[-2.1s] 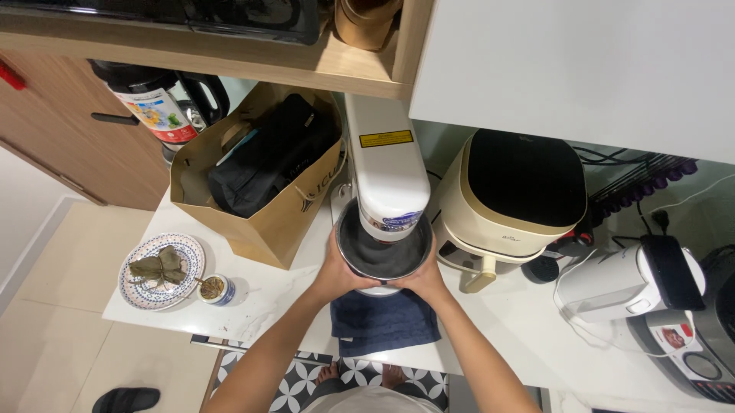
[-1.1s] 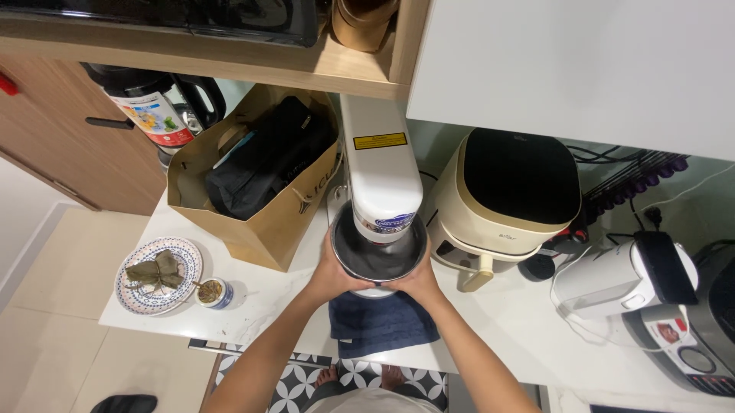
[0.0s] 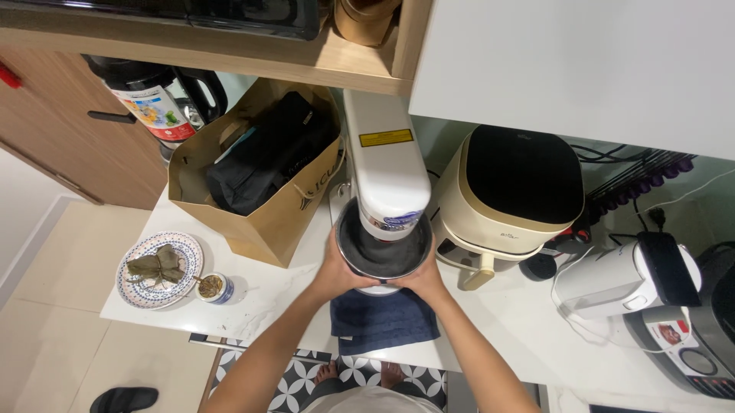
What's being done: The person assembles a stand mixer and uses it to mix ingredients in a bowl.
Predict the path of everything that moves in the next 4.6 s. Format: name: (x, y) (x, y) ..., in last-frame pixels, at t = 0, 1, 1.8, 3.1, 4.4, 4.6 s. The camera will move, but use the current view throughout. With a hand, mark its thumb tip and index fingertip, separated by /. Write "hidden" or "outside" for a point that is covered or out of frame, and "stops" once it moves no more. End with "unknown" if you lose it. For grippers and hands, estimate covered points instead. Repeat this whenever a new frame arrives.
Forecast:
metal mixing bowl: (384, 249) (381, 247) (381, 248) (380, 247) (364, 246) (365, 246)
left hand: (376, 283)/(338, 217) (376, 282)/(339, 215) (376, 285)/(338, 217) (394, 280)/(331, 229) (367, 280)/(317, 217) (368, 281)/(319, 218)
right hand: (385, 281)/(422, 222) (379, 281)/(420, 224) (379, 282)/(419, 222) (393, 279)/(422, 215) (374, 280)/(404, 214) (372, 280)/(404, 214)

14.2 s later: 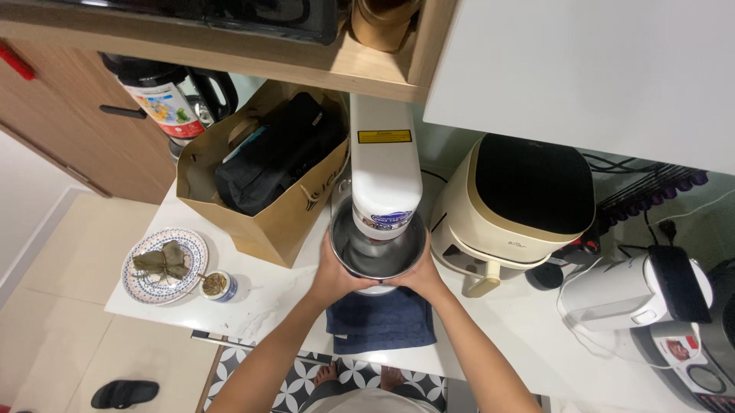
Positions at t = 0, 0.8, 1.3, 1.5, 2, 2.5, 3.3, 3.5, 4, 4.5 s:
left hand: (381, 281)/(335, 217) (382, 282)/(336, 218) (381, 283)/(335, 219) (385, 286)/(337, 222) (407, 269)/(333, 254) (405, 268)/(332, 246) (403, 267)/(330, 239) (403, 275)/(330, 239) (376, 283)/(328, 220) (390, 283)/(344, 213)
right hand: (381, 282)/(416, 220) (382, 281)/(415, 221) (385, 282)/(416, 222) (386, 282)/(416, 222) (404, 273)/(418, 223) (408, 170)/(403, 172) (409, 162)/(403, 161) (421, 168)/(414, 165) (414, 273)/(431, 240) (397, 284)/(430, 219)

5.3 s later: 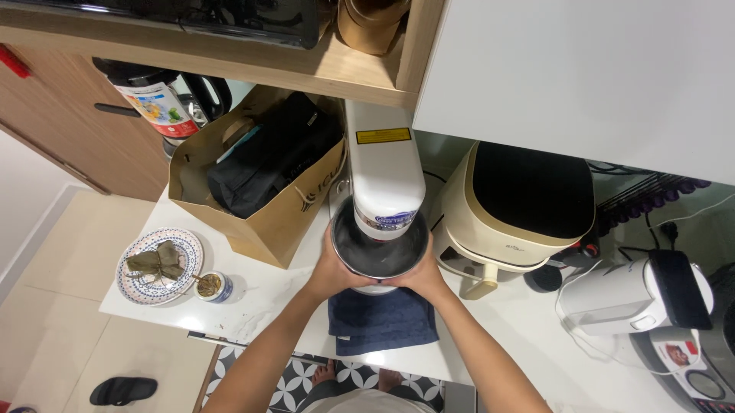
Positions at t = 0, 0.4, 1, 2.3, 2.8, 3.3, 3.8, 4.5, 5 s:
left hand: (379, 284)/(336, 216) (375, 283)/(336, 213) (371, 286)/(332, 216) (368, 287)/(336, 216) (368, 288)/(334, 218) (398, 294)/(326, 255) (404, 283)/(329, 247) (396, 289)/(329, 240) (389, 286)/(335, 237)
right hand: (381, 283)/(417, 220) (376, 284)/(415, 221) (374, 285)/(416, 224) (375, 286)/(414, 225) (374, 288)/(416, 227) (402, 281)/(415, 230) (422, 180)/(409, 175) (436, 180)/(417, 177) (455, 200)/(432, 196)

